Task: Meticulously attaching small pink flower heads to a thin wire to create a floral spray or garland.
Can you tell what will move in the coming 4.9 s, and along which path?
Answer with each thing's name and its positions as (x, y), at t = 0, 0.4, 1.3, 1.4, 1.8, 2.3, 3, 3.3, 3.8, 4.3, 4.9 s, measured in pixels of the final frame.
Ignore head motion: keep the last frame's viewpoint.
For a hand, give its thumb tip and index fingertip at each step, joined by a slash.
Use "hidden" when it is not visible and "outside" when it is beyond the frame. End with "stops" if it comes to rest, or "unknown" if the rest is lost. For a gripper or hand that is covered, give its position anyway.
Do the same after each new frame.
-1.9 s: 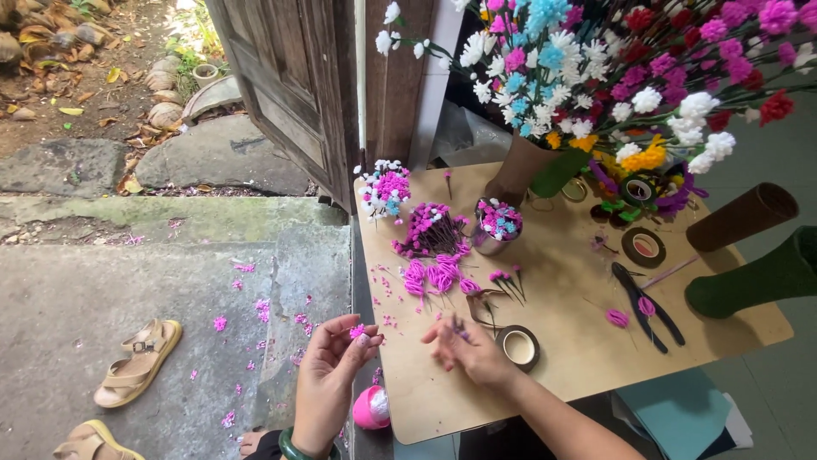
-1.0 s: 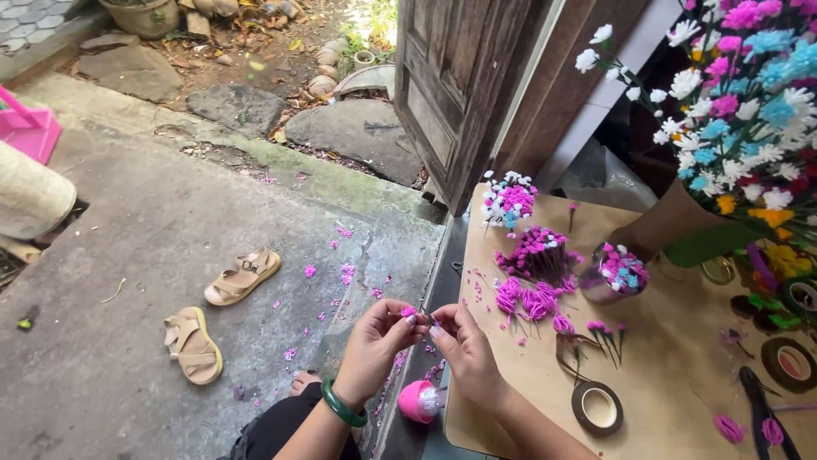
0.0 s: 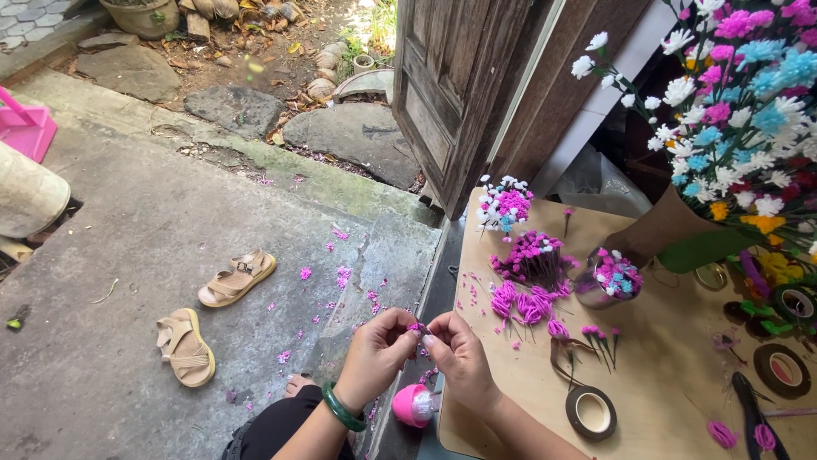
small purple thread snips: (426, 332) (444, 328) (440, 338) (441, 338) (430, 331) (426, 335) (440, 338) (440, 342) (440, 341) (431, 332) (430, 337)
left hand: (417, 334)/(418, 335) (414, 324)/(415, 323) (415, 329)/(413, 325) (413, 326)/(412, 325) (416, 327)/(415, 325) (418, 333)/(417, 334) (414, 328)/(415, 324) (416, 329)/(412, 302) (416, 327)/(415, 324) (418, 331)/(419, 324) (421, 337)/(419, 337)

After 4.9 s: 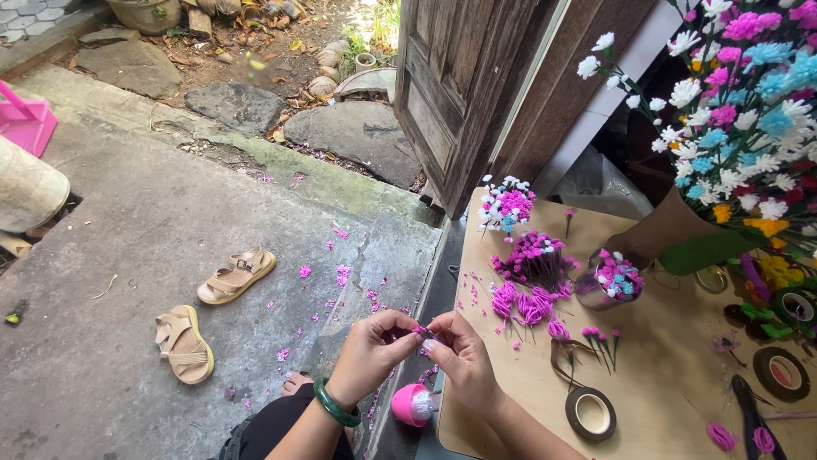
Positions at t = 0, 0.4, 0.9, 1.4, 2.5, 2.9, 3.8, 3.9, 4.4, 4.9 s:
left hand: (422, 336)/(420, 336) (421, 334)/(423, 328) (413, 317)/(411, 289) (420, 325)/(419, 323) (419, 333)/(420, 336) (421, 329)/(424, 327) (420, 327)/(423, 323) (420, 326)/(422, 322) (419, 331)/(422, 329) (419, 333)/(421, 334)
right hand: (430, 345)/(427, 336) (435, 341)/(432, 329) (417, 343)/(431, 353) (418, 343)/(427, 349) (432, 340)/(427, 339) (434, 339)/(425, 333) (422, 342)/(428, 345) (433, 338)/(426, 332) (434, 340)/(430, 336) (432, 340)/(430, 340)

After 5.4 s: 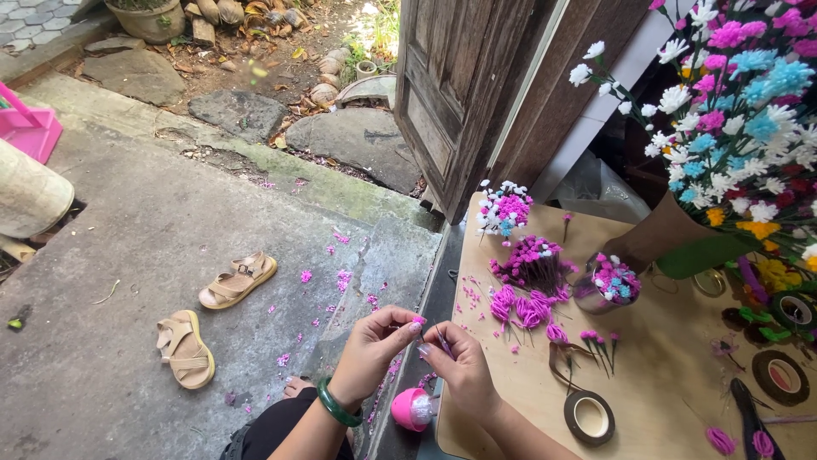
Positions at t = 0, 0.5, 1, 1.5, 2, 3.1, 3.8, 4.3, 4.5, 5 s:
small purple thread snips: (446, 344) (442, 342) (437, 333) (428, 337) (426, 339) (441, 342) (432, 339) (435, 332) (446, 346) (439, 344)
left hand: (417, 327)/(421, 324) (399, 313)/(400, 283) (415, 327)/(416, 324) (418, 334)/(419, 335) (419, 338)/(417, 344) (416, 333)/(419, 326) (419, 337)/(422, 336) (421, 337)/(420, 338) (416, 331)/(418, 328) (419, 333)/(424, 328)

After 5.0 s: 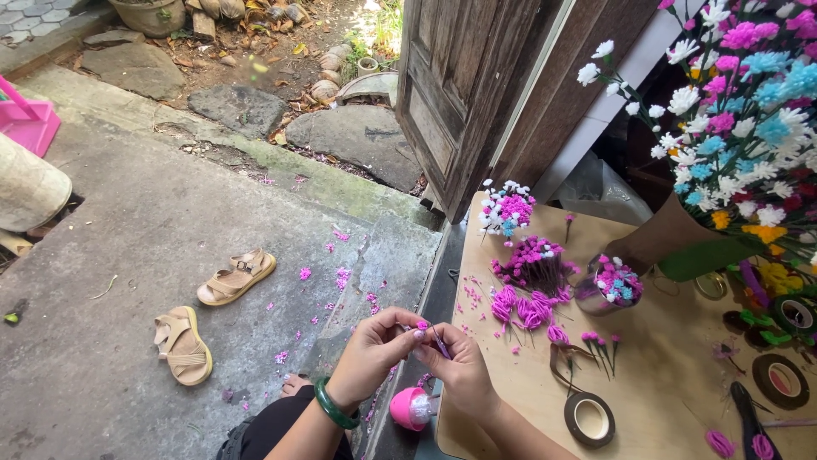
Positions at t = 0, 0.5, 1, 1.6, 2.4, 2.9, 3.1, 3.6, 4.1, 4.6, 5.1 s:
small pink flower on a wire stem: (423, 326) (420, 328) (421, 335) (418, 331) (442, 303) (445, 294) (443, 298) (434, 302) (438, 313) (438, 314) (440, 301)
small purple thread snips: (440, 344) (435, 333) (437, 340) (437, 328) (458, 328) (463, 321) (464, 319) (463, 335) (452, 318) (452, 321) (473, 326)
left hand: (420, 332)/(425, 327) (421, 334)/(425, 332) (422, 339)/(421, 345) (420, 340)/(419, 334) (441, 313)/(429, 279) (388, 282)/(376, 260) (428, 311)/(430, 300) (435, 315)/(433, 317) (439, 325)/(430, 326) (439, 326)/(432, 326) (439, 316)/(443, 316)
right hand: (418, 347)/(421, 344) (437, 341)/(433, 333) (432, 348)/(429, 339) (441, 334)/(431, 334) (436, 328)/(437, 336) (439, 323)/(438, 326) (437, 324)/(444, 329) (462, 319)/(451, 313) (453, 326)/(453, 320) (452, 327)/(451, 324) (442, 331)/(444, 326)

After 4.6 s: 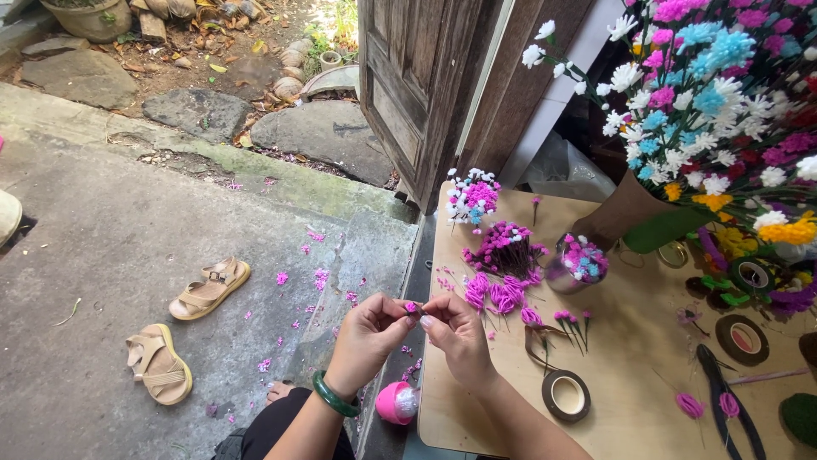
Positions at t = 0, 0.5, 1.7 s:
small pink flower on a wire stem: (410, 308) (411, 295) (416, 288)
small purple thread snips: (425, 313) (446, 317) (439, 310)
left hand: (412, 320)/(405, 321) (411, 310)/(415, 309) (334, 341)/(335, 340)

